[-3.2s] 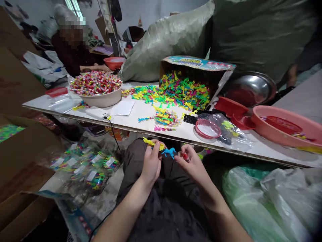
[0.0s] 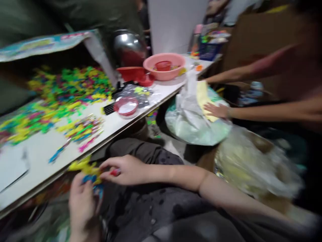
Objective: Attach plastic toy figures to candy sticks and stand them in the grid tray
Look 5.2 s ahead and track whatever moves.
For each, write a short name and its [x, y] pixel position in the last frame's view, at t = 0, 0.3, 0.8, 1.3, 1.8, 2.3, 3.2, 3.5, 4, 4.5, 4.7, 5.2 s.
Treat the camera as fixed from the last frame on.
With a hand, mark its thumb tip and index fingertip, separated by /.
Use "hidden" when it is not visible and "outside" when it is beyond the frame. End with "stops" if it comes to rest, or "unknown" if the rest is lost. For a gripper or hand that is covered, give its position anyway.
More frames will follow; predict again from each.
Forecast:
yellow toy horse figure: [85, 167] [113, 155] [127, 146] [119, 168] [106, 179] [100, 188] [99, 193] [100, 195] [102, 197] [105, 203] [107, 206] [100, 136]
blue toy horse figure: [94, 184] [113, 168] [114, 169] [120, 166] [107, 173] [101, 179] [102, 183] [103, 185] [106, 185] [111, 191] [115, 193] [97, 185]
candy stick with red cap: [115, 172] [127, 158] [139, 150] [136, 162] [126, 163] [121, 166] [120, 166] [120, 166] [118, 169] [123, 171] [123, 172] [115, 130]
left hand: [96, 175]/[96, 172] [112, 164]/[114, 164] [112, 166]/[115, 166] [126, 163]/[124, 161] [116, 170]/[111, 168] [110, 175]/[108, 173] [109, 182]/[108, 177] [111, 184]/[110, 179] [113, 185]/[112, 180] [112, 190]/[118, 181] [115, 191]/[119, 184] [101, 183]/[94, 178]
right hand: [101, 182]/[100, 175] [115, 163]/[120, 164] [129, 154]/[134, 155] [128, 164]/[129, 163] [123, 162]/[128, 162] [117, 171]/[119, 167] [116, 170]/[117, 170] [116, 172]/[117, 170] [116, 175]/[115, 174] [119, 175]/[122, 176] [120, 177]/[122, 178] [112, 132]/[115, 130]

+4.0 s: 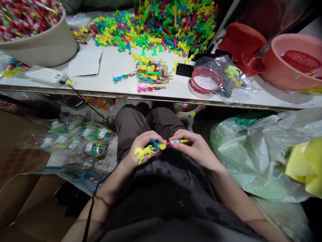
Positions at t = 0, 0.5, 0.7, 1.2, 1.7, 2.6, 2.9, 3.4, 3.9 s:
yellow toy horse figure: [147, 152] [150, 160] [149, 164] [170, 89] [155, 83] hidden hidden hidden hidden
blue toy horse figure: [155, 145] [159, 155] [161, 159] [140, 132] [136, 130] [144, 125] [148, 126] [151, 129] [154, 132]
candy stick with red cap: [178, 142] [177, 145] [177, 146] [189, 94] [168, 78] hidden hidden hidden hidden
candy stick with red cap: hidden hidden hidden hidden hidden [170, 127] [172, 127] [175, 125] [174, 122]
left hand: [161, 150]/[163, 145] [162, 156]/[169, 152] [160, 157]/[169, 155] [143, 133]/[141, 124] [140, 131]/[138, 131] [150, 127]/[146, 124] [150, 127]/[151, 125] [155, 132]/[155, 131] [156, 135]/[156, 132]
right hand: [173, 146]/[171, 143] [173, 147]/[170, 147] [173, 149]/[169, 149] [187, 96]/[186, 94] [165, 75]/[166, 67] [169, 129]/[167, 122] [172, 127]/[171, 123] [173, 126]/[174, 121] [173, 122]/[174, 118]

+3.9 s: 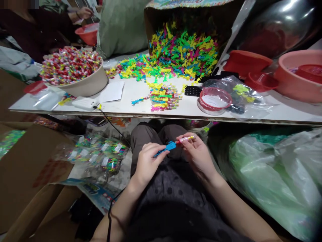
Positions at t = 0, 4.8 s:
blue toy horse figure: [166, 149] [133, 160]
candy stick with red cap: [184, 140] [127, 155]
left hand: [168, 152]/[168, 149] [118, 168]/[116, 171]
right hand: [183, 140]/[184, 137] [120, 159]/[123, 158]

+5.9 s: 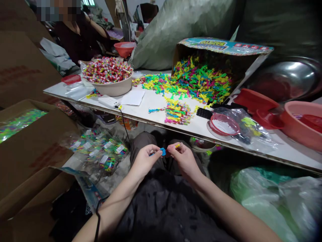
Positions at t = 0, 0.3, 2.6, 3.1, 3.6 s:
blue toy horse figure: [159, 153] [161, 151] [203, 108] stops

